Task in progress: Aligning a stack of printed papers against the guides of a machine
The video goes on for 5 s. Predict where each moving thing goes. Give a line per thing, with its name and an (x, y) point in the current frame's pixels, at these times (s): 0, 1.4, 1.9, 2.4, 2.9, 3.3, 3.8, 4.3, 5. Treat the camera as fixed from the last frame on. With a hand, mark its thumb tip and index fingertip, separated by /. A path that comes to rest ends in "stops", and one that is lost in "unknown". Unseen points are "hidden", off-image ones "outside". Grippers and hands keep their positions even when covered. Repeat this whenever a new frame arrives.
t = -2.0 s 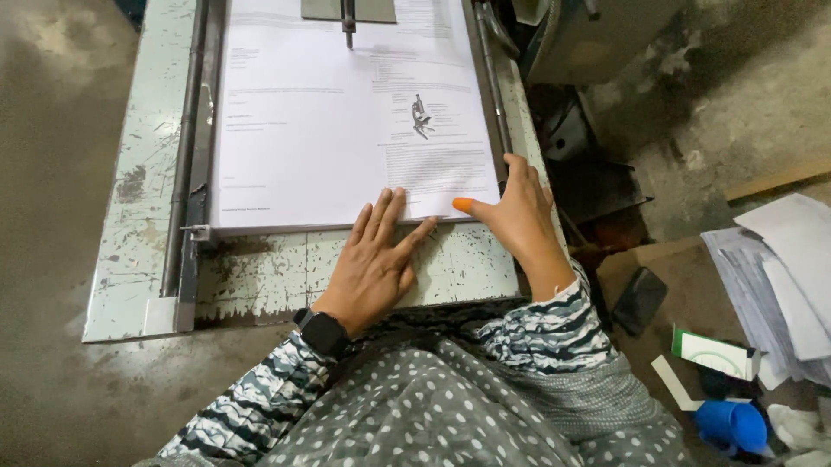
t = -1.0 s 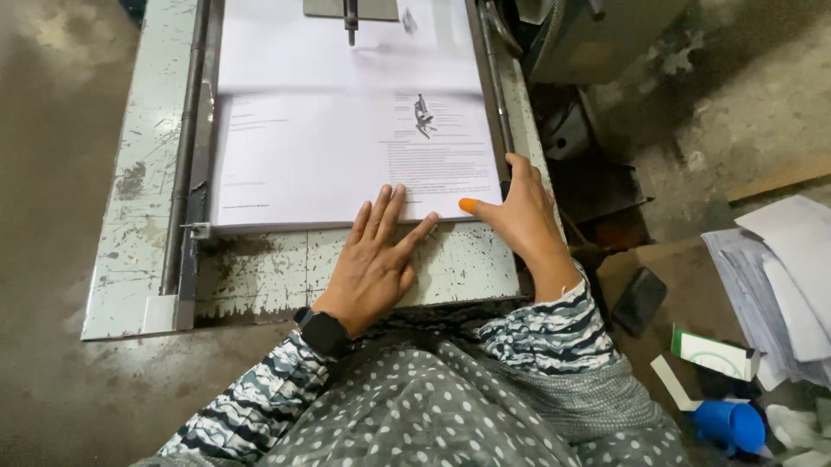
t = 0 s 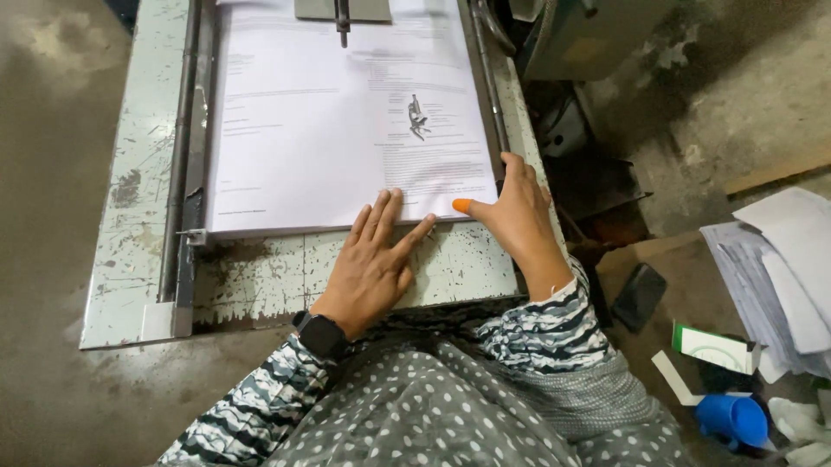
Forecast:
stack of printed paper sheets: (347, 108) (343, 109) (342, 110) (336, 116) stops

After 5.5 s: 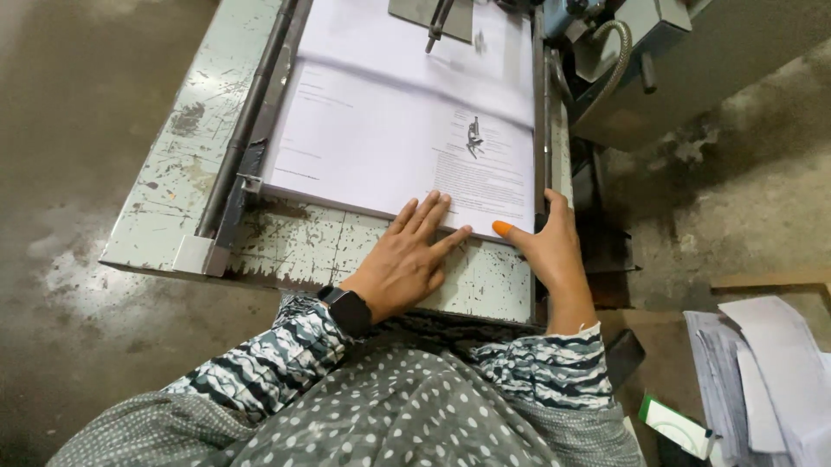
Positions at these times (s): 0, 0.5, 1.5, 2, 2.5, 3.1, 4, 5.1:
stack of printed paper sheets: (412, 110) (411, 111) (410, 112) (416, 109) (417, 107) (423, 101) (423, 97) (428, 113)
left hand: (441, 264)/(472, 228) (439, 267)/(474, 229) (438, 268)/(471, 227) (440, 268)/(476, 228) (440, 269)/(476, 226) (442, 267)/(456, 236) (458, 254)/(445, 248) (440, 271)/(444, 254)
right hand: (497, 226)/(549, 191) (496, 224)/(548, 189) (497, 226)/(546, 191) (501, 224)/(551, 191) (504, 229)/(550, 193) (440, 200)/(433, 180) (410, 179)/(408, 172) (416, 179)/(415, 180)

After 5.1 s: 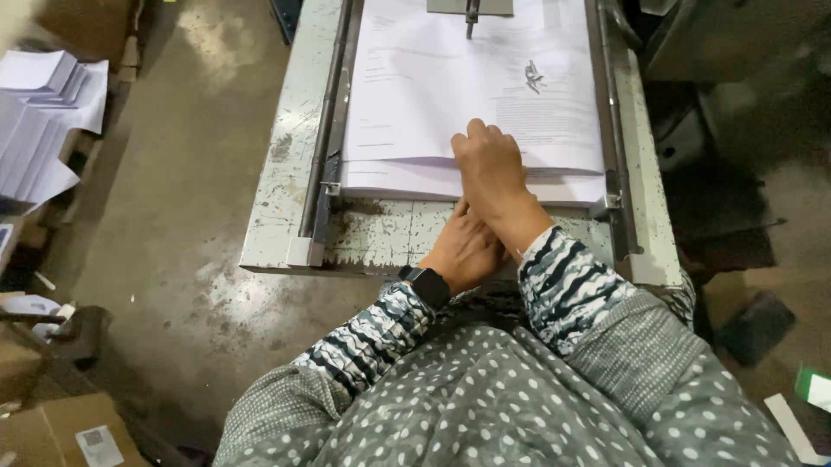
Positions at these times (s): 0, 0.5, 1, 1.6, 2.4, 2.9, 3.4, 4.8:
stack of printed paper sheets: (470, 91) (470, 93) (474, 94) (489, 94) (476, 84) stops
left hand: (507, 240)/(509, 224) (507, 239)/(510, 211) (468, 197)/(491, 182) (460, 193)/(490, 174) (506, 218)/(534, 186) (504, 225)/(526, 193) stops
right hand: (468, 156)/(467, 156) (486, 169)/(479, 154) (518, 205)/(516, 178) (528, 198)/(531, 177) (567, 183)/(621, 124) (566, 176)/(621, 128) (572, 184)/(624, 128) (572, 185)/(624, 129)

